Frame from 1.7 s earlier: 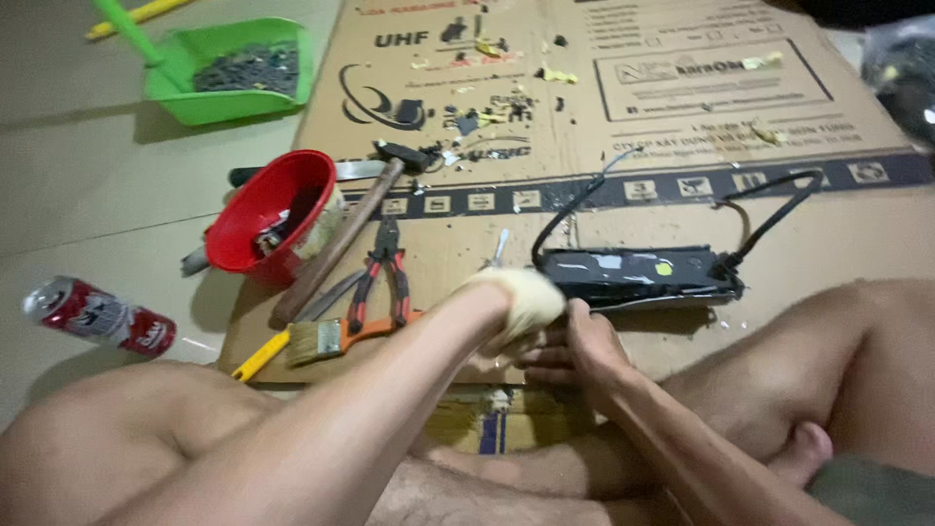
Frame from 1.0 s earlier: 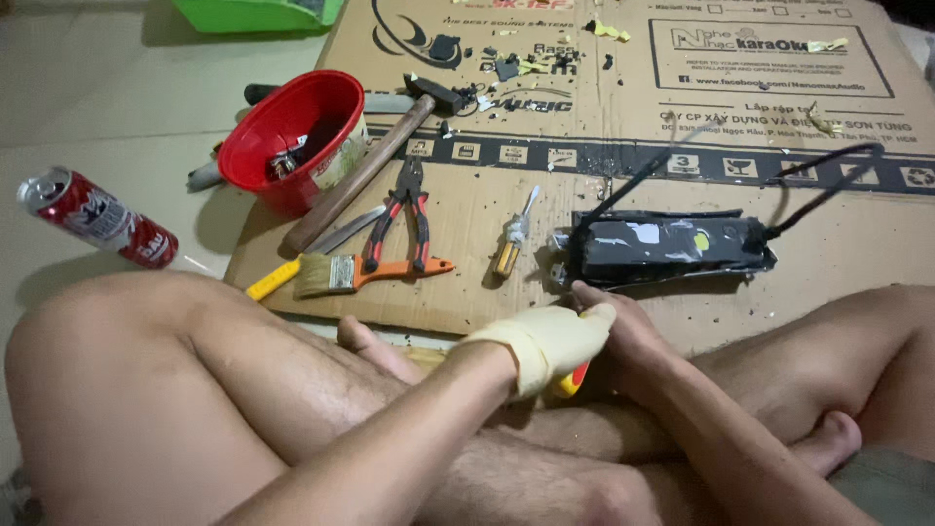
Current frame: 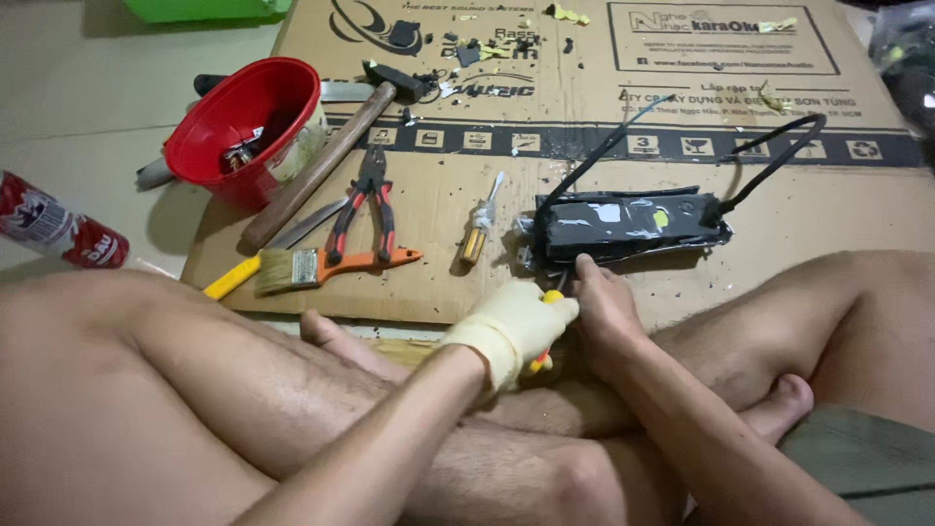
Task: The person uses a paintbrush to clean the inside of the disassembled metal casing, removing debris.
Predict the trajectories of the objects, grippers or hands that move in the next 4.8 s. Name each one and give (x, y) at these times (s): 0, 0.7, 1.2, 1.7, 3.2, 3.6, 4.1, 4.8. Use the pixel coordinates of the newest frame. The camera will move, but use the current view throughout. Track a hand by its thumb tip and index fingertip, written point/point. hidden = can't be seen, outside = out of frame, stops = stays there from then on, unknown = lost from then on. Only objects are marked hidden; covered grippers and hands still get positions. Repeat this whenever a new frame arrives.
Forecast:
yellow and red screwdriver: (552, 304) (527, 280) (495, 294) (472, 308) (507, 311) (523, 285) (522, 282) (523, 269)
black power supply block with cables: (631, 221) (645, 237) (634, 253) (631, 258) (604, 245) (604, 237) (608, 234) (589, 235)
bent metal casing: (636, 251) (646, 266) (638, 282) (637, 291) (600, 276) (601, 272) (604, 267) (621, 266)
left hand: (579, 313)/(556, 330) (529, 294)/(514, 304) (499, 303)/(493, 298) (496, 298)/(470, 320) (531, 298)/(491, 334) (519, 275)/(488, 305) (524, 273)/(491, 312) (523, 262)/(500, 326)
right hand: (578, 260)/(572, 278) (563, 270)/(575, 206) (520, 199)/(535, 240) (504, 241)/(523, 220) (548, 270)/(559, 200) (551, 267)/(559, 205) (547, 263)/(556, 197) (546, 275)/(563, 188)

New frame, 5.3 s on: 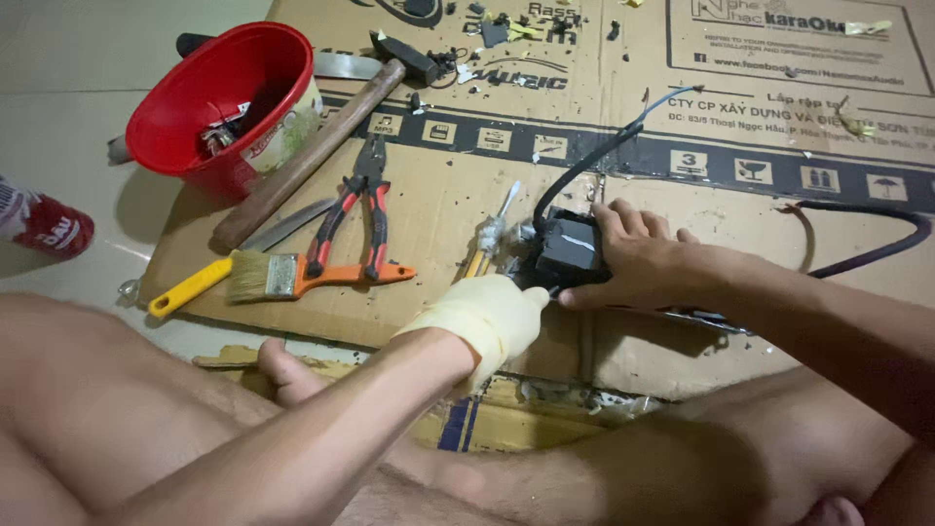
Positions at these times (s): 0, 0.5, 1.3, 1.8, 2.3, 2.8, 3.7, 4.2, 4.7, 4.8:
yellow and red screwdriver: (551, 292) hidden hidden (543, 337) (537, 426) (536, 438) (586, 333) (577, 334) (568, 334) (574, 327)
black power supply block with cables: (602, 256) (598, 255) (608, 256) (667, 265) (667, 265) (667, 265) (686, 253) (698, 230) (688, 247) (686, 248)
bent metal casing: (665, 310) (657, 309) (642, 298) (652, 308) (666, 302) (671, 305) (688, 285) (697, 271) (686, 282) (685, 280)
left hand: (544, 288)/(502, 316) (544, 294)/(534, 298) (554, 293)/(514, 324) (552, 344)/(549, 377) (556, 324)/(546, 375) (553, 331)/(543, 385) (577, 334)/(558, 381) (598, 295)/(564, 314) (561, 338)/(530, 359) (562, 330)/(542, 351)
right hand: (550, 306)/(598, 203) (565, 315)/(611, 226) (548, 305)/(617, 209) (613, 317)/(623, 326) (638, 313)/(654, 322) (654, 312)/(677, 327) (676, 295)/(684, 302) (680, 304)/(699, 295) (666, 289)/(694, 297) (666, 290)/(696, 295)

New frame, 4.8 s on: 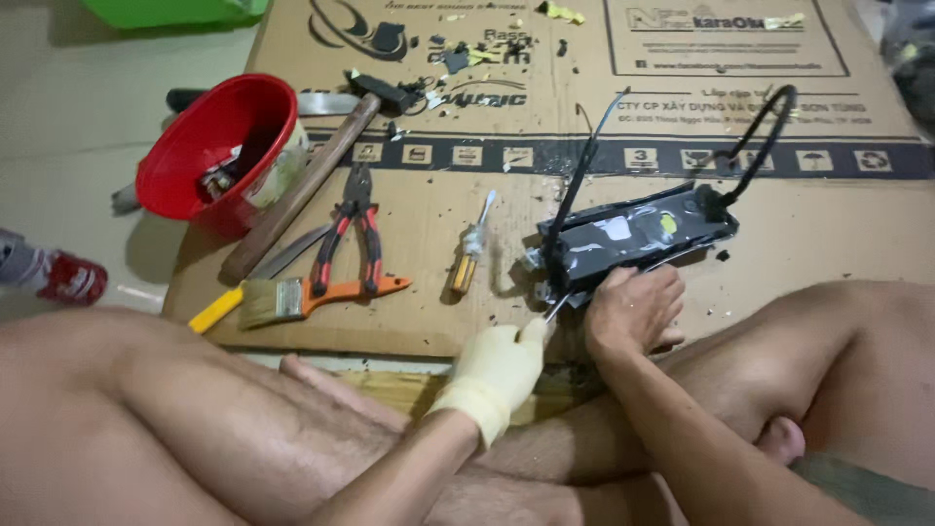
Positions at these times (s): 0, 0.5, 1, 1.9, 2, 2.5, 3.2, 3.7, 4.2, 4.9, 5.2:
yellow and red screwdriver: (552, 314) hidden hidden (554, 317) (549, 320) (550, 343) (554, 340) (560, 328) hidden hidden hidden
black power supply block with cables: (637, 232) (647, 222) (653, 214) (636, 220) (635, 219) (630, 227) (632, 229) (632, 228) (631, 223) (655, 207) (641, 218)
bent metal casing: (647, 262) (656, 254) (659, 249) (641, 257) (644, 254) (643, 252) (645, 254) (643, 254) (642, 251) (662, 240) (648, 249)
left hand: (541, 317)/(527, 339) (591, 272)/(584, 312) (598, 301)/(577, 308) (572, 320)/(546, 347) (566, 326)/(549, 368) (561, 377)/(521, 279) (533, 342)/(515, 379) (560, 354)/(536, 347) (561, 289)/(541, 319) (559, 315)/(564, 283) (530, 355)/(540, 328)
right hand: (631, 272)/(658, 274) (636, 281)/(659, 272) (620, 288)/(655, 273) (635, 268)/(645, 274) (634, 268)/(650, 270) (630, 270)/(648, 271) (633, 268)/(651, 270) (632, 267)/(655, 268) (631, 268)/(654, 266) (636, 277)/(653, 267) (637, 267)/(656, 264)

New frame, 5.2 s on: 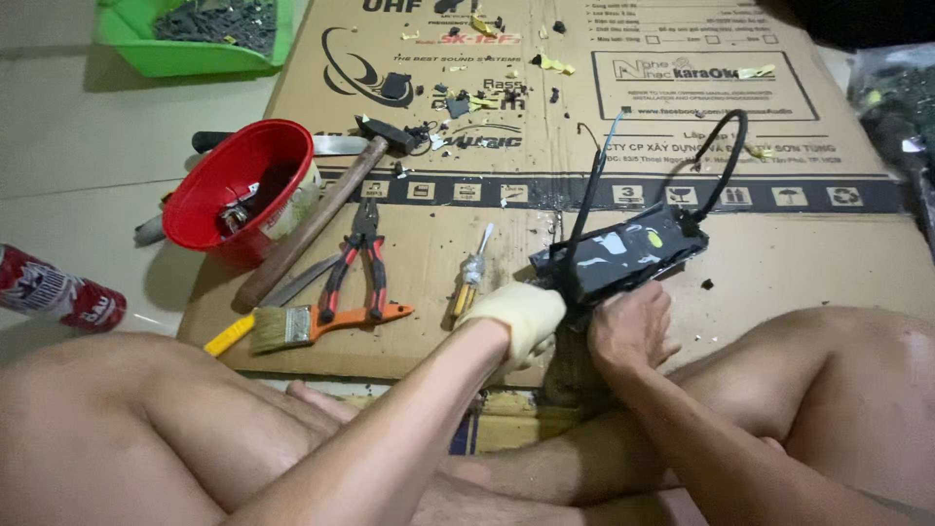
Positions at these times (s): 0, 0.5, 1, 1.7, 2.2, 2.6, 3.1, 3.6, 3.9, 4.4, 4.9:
yellow and red screwdriver: hidden (532, 320) (509, 334) (417, 309) (440, 265) (425, 337) stops
black power supply block with cables: (625, 248) (619, 261) (577, 279) (565, 270) (578, 276) (596, 282) (592, 283) (561, 279) (548, 271) (542, 261) (549, 257)
bent metal casing: (636, 278) (626, 291) (577, 309) (602, 312) (610, 319) (613, 307) (610, 311) (587, 313) (574, 324) (550, 312) (531, 307)
left hand: (527, 381)/(536, 354) (539, 319)/(514, 342) (515, 338)/(494, 358) (417, 317)/(402, 338) (498, 277)/(486, 286) (509, 250)/(508, 265) (507, 249)/(503, 271) (511, 230)/(497, 248) (508, 216)/(493, 239) (497, 206)/(484, 224) (495, 206)/(480, 225)
right hand: (626, 295)/(645, 292) (564, 319)/(572, 218) (549, 351)/(536, 266) (541, 302)/(552, 250) (531, 314)/(547, 254) (510, 323)/(533, 254) (516, 323)/(532, 266) (500, 301)/(534, 251) (505, 291)/(534, 236) (498, 281)/(530, 229) (498, 275)/(536, 225)

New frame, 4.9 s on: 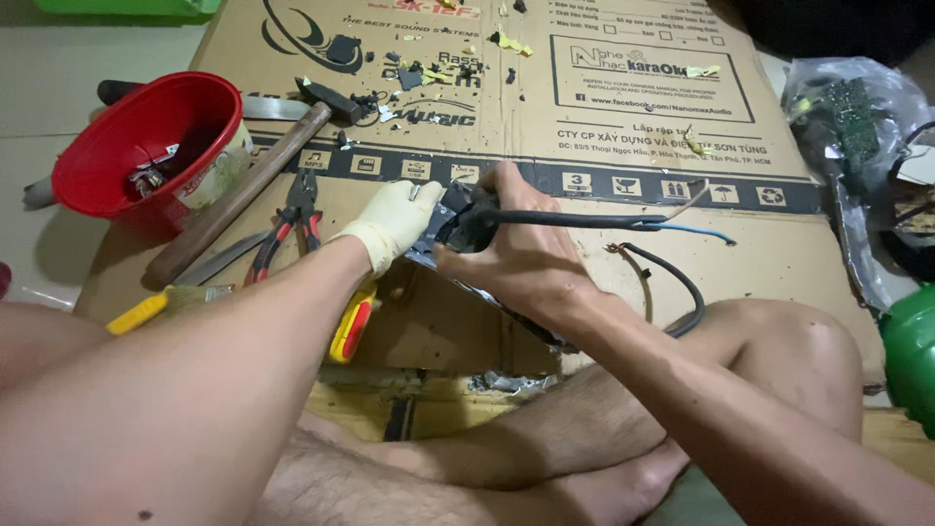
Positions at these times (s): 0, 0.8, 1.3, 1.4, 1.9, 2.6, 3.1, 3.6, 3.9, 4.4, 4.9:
black power supply block with cables: (489, 237) hidden (588, 199) (598, 199) (563, 249) (497, 255) (536, 272) (542, 307) (552, 308) (550, 319) (587, 276)
bent metal casing: (475, 289) (394, 228) (421, 229) (422, 230) (401, 226) stops
black folded liner sheet: hidden hidden (578, 204) (585, 203) (559, 227) (514, 225) (541, 245) (528, 280) (535, 266) (486, 229) (450, 205)
red and black pliers: (294, 224) (252, 235) (222, 243) (214, 247) (250, 231) stops
left hand: (441, 183)/(426, 203) (321, 183)/(308, 210) (326, 169)/(325, 207) (325, 166)/(309, 184) (538, 236)/(497, 267) (493, 262)/(462, 294) (545, 287)/(492, 320) (546, 321)/(496, 323) (544, 285)/(513, 291) (459, 226)/(462, 225) (415, 202)/(412, 191)
right hand: (435, 253)/(478, 202) (497, 139)/(557, 88) (619, 113)/(683, 96) (644, 103)/(705, 97) (639, 138)/(625, 168) (584, 160)/(546, 222) (588, 219)/(539, 256) (587, 226)/(539, 238) (585, 218)/(528, 242) (545, 216)/(528, 240) (564, 212)/(635, 245)

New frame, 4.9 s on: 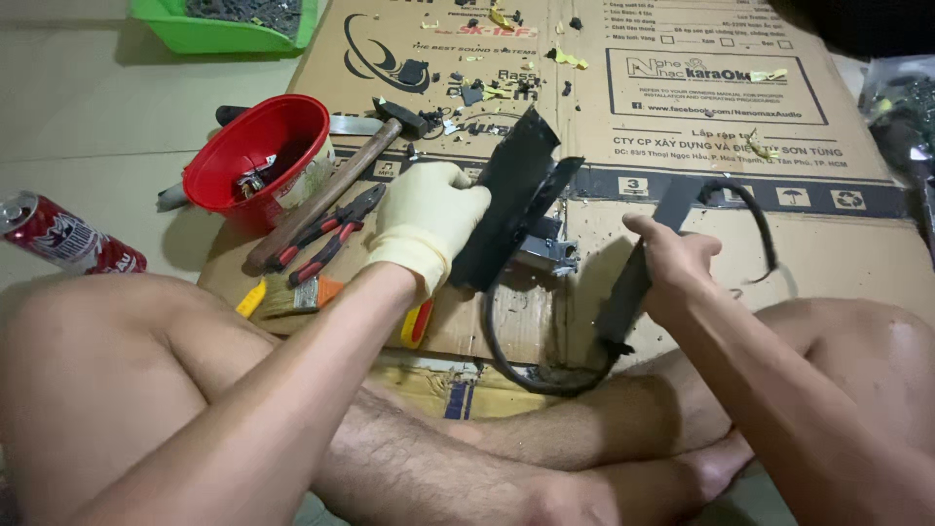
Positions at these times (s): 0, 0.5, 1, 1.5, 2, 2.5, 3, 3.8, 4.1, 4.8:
black power supply block with cables: (643, 263) (636, 241) stops
black folded liner sheet: (511, 202) (531, 204) (572, 226) (562, 254) (571, 300) (578, 290) (581, 323) (588, 308) (579, 290) (607, 281)
orange-handled paintbrush: (314, 292) (314, 292) (314, 292) (314, 292) (314, 292) (328, 297) (514, 227) (534, 266) (493, 237) (496, 246)
left hand: (480, 199)/(477, 190) (506, 204)/(502, 204) (502, 147)/(483, 191) (527, 229)/(510, 225) (483, 193)/(503, 239) (394, 288)/(390, 293) (467, 112)/(460, 140) (501, 191)/(488, 200) (490, 197)/(492, 154) (504, 229)/(499, 192)
right hand: (620, 212)/(694, 245) (561, 157)/(584, 197) (593, 220)/(592, 219) (569, 269)/(562, 259) (566, 254)/(545, 293) (596, 236)/(549, 273) (574, 249)/(531, 269) (585, 248)/(547, 299) (590, 233)/(555, 288) (627, 202)/(576, 261)

